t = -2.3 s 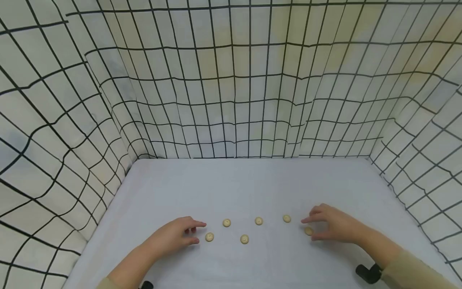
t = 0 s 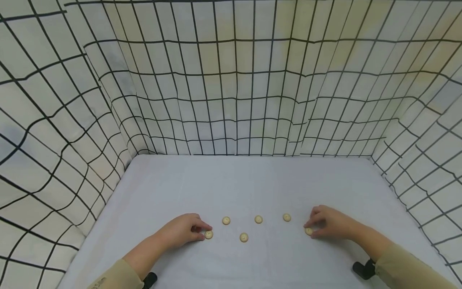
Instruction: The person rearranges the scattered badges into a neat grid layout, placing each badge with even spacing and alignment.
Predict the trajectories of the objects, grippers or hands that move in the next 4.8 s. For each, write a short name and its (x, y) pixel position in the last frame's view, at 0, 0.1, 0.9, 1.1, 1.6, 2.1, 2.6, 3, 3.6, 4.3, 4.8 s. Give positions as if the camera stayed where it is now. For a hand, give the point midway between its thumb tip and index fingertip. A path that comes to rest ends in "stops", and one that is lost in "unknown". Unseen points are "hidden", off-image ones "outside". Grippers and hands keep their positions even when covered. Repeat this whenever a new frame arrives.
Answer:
round cream badge: (308, 231) (308, 231) (308, 228) (306, 224) (298, 217) (281, 204) (261, 195) (244, 185) (232, 182) stops
right hand: (297, 231) (297, 231) (296, 227) (295, 225) (287, 217) (271, 205) (251, 196) (234, 187) (223, 183) stops

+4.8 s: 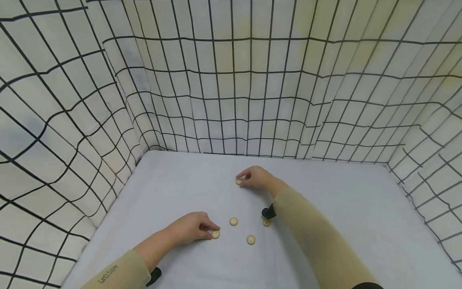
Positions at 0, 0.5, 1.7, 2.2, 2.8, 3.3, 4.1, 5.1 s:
right hand: (229, 181) (232, 180) (265, 197) (285, 209) (287, 217) (286, 221) (286, 221) (284, 216)

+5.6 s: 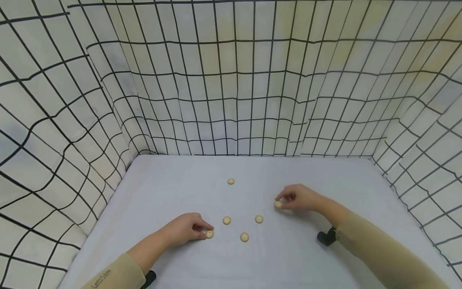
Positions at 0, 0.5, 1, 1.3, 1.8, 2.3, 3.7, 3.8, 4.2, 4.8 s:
round cream badge: (278, 204) (267, 195) (260, 188) (256, 182) (252, 180) stops
right hand: (269, 205) (257, 196) (251, 188) (247, 183) (243, 181) (244, 180) (247, 183) (248, 183) (250, 191) (252, 210)

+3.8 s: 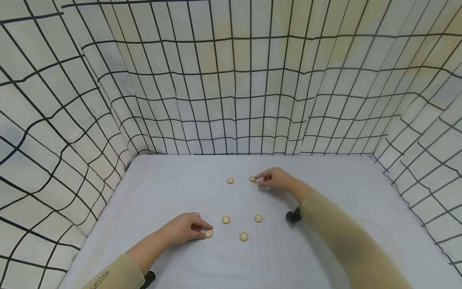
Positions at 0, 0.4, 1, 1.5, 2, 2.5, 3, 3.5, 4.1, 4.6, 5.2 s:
round cream badge: (258, 218) (258, 218) (258, 218) (258, 218) (258, 218) (258, 219) (258, 219) (259, 219) (259, 218) (262, 212) (267, 199)
right hand: (247, 183) (249, 190) (251, 209) (250, 217) (248, 219) (248, 219) (249, 220) (249, 221) (250, 219) (252, 212) (257, 200)

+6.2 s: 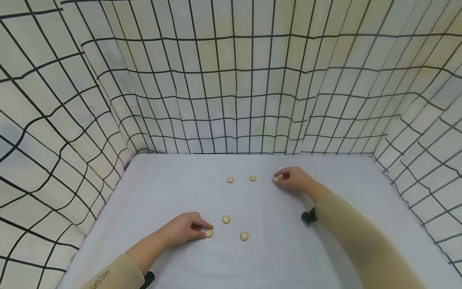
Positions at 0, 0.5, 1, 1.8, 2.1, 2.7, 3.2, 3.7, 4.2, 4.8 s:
right hand: (266, 180) (267, 179) (267, 178) (267, 178) (267, 178) (267, 182) (263, 191) (252, 203) (241, 224) (235, 235)

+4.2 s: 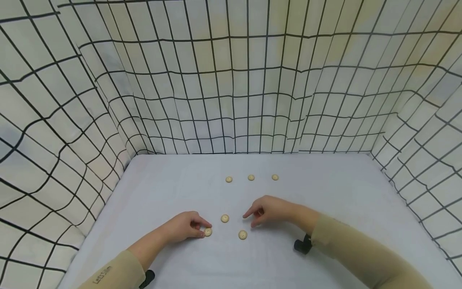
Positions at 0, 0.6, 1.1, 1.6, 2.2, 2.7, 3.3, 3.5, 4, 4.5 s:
round cream badge: (243, 234) (243, 234) (243, 234) (243, 234) (247, 229) (257, 215) (269, 200) (272, 196) (278, 190) (278, 188)
right hand: (239, 222) (234, 234) (234, 235) (234, 235) (238, 229) (248, 215) (259, 201) (263, 196) (268, 190) (270, 188)

